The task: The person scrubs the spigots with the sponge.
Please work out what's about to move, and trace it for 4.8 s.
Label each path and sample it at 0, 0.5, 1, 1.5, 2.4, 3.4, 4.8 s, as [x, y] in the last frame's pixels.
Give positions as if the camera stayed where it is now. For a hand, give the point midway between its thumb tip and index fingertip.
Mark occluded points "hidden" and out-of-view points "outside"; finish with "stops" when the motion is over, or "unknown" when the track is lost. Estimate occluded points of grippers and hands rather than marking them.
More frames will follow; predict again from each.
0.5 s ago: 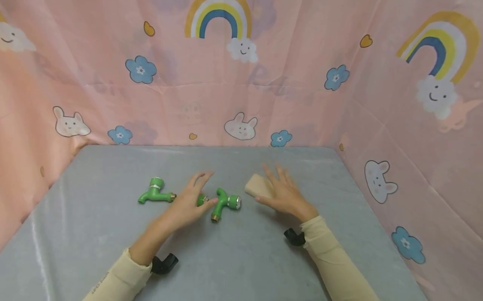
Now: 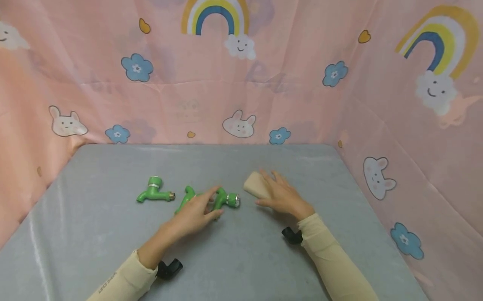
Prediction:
green spigot: [224, 199] [224, 200] [229, 203] [225, 188] [217, 181] [219, 193] [229, 185]
beige sponge: [258, 186] [258, 187] [258, 185] [258, 174] [240, 177] [236, 181] [255, 166]
left hand: [230, 199] [227, 202] [226, 210] [224, 198] [222, 188] [226, 193] [225, 191]
right hand: [266, 184] [268, 186] [269, 184] [267, 176] [249, 182] [246, 187] [262, 173]

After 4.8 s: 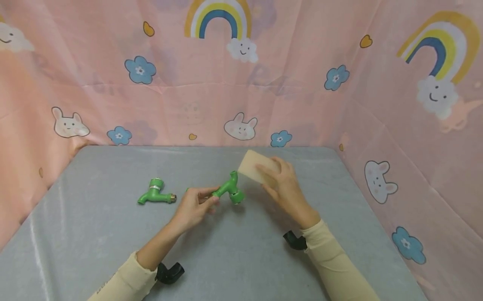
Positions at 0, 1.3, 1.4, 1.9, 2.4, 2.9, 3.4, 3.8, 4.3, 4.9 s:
green spigot: [230, 187] [227, 192] [225, 194] [227, 186] [229, 186] [239, 202] [226, 183] [220, 177] [227, 181] [213, 175]
beige sponge: [257, 169] [250, 176] [243, 178] [254, 169] [256, 167] [238, 176] [257, 166] [247, 169] [253, 170] [235, 178]
left hand: [226, 193] [227, 195] [227, 194] [221, 189] [218, 187] [230, 196] [219, 187] [221, 188] [227, 197] [225, 190]
right hand: [264, 176] [258, 179] [254, 181] [263, 175] [264, 173] [250, 180] [265, 170] [255, 174] [260, 173] [245, 185]

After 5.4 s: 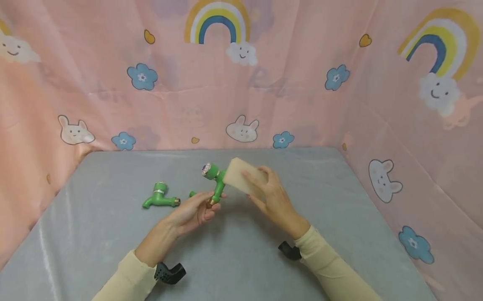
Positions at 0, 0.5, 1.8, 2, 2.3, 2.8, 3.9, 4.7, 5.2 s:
green spigot: [217, 178] [216, 179] [218, 183] [220, 185] [221, 184] [223, 192] [224, 188] [221, 197] [222, 187]
beige sponge: [244, 177] [241, 176] [243, 176] [243, 176] [243, 176] [245, 177] [253, 171] [237, 183] [253, 170]
left hand: [228, 193] [229, 193] [229, 197] [230, 198] [232, 200] [235, 202] [233, 199] stops

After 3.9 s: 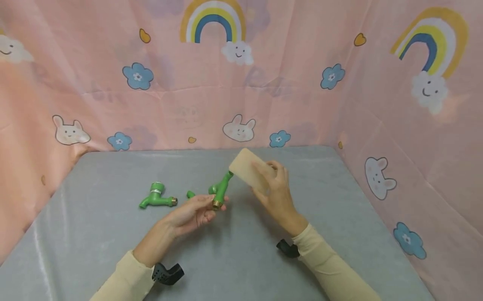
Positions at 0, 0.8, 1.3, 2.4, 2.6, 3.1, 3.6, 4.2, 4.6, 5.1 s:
green spigot: [221, 187] [218, 196] [219, 186] [197, 172] [192, 171] [195, 172] [208, 171] [214, 171] [215, 175] [217, 177]
beige sponge: [250, 170] [234, 182] [250, 169] [227, 195] [232, 196] [229, 195] [230, 192] [234, 183] [239, 181] [249, 176]
left hand: [230, 198] [229, 198] [228, 195] [216, 183] [214, 181] [215, 182] [218, 184] [221, 188] stops
right hand: [256, 178] [245, 190] [257, 178] [238, 199] [242, 199] [239, 199] [240, 196] [246, 189] [248, 187] [256, 181]

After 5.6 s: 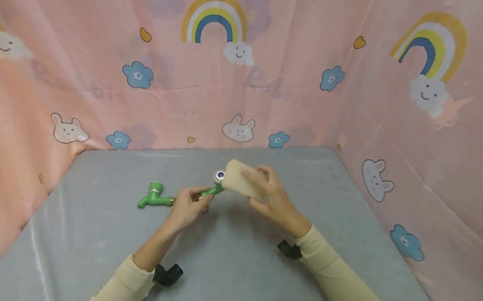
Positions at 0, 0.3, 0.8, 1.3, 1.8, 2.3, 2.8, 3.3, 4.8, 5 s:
beige sponge: [243, 180] [247, 176] [247, 177] [247, 181] [243, 189] [234, 193] [231, 194] [245, 184] [248, 178] [232, 185]
left hand: [221, 193] [217, 189] [212, 187] [209, 186] [212, 188] [213, 189] [214, 188] [215, 185] [220, 187] [223, 188]
right hand: [254, 183] [256, 182] [256, 182] [256, 186] [251, 192] [247, 196] [243, 196] [253, 188] [255, 183] [246, 189]

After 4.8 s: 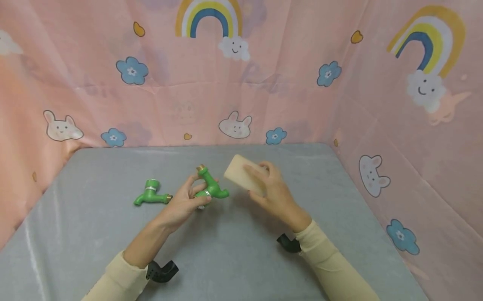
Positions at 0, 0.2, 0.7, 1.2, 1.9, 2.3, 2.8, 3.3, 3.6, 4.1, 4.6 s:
green spigot: [211, 187] [207, 187] [214, 185] [214, 194] [208, 194] [213, 187] [211, 179] [224, 186] [231, 195] [210, 178] [209, 185]
beige sponge: [245, 175] [228, 182] [240, 170] [238, 176] [237, 183] [250, 173] [239, 182] [246, 176] [236, 182] [249, 179] [236, 174]
left hand: [217, 184] [219, 185] [216, 186] [220, 189] [220, 191] [219, 190] [220, 188] [224, 192] [228, 195] [210, 184] [215, 185]
right hand: [252, 180] [243, 186] [250, 179] [248, 184] [246, 188] [256, 179] [249, 185] [256, 176] [245, 184] [257, 180] [246, 181]

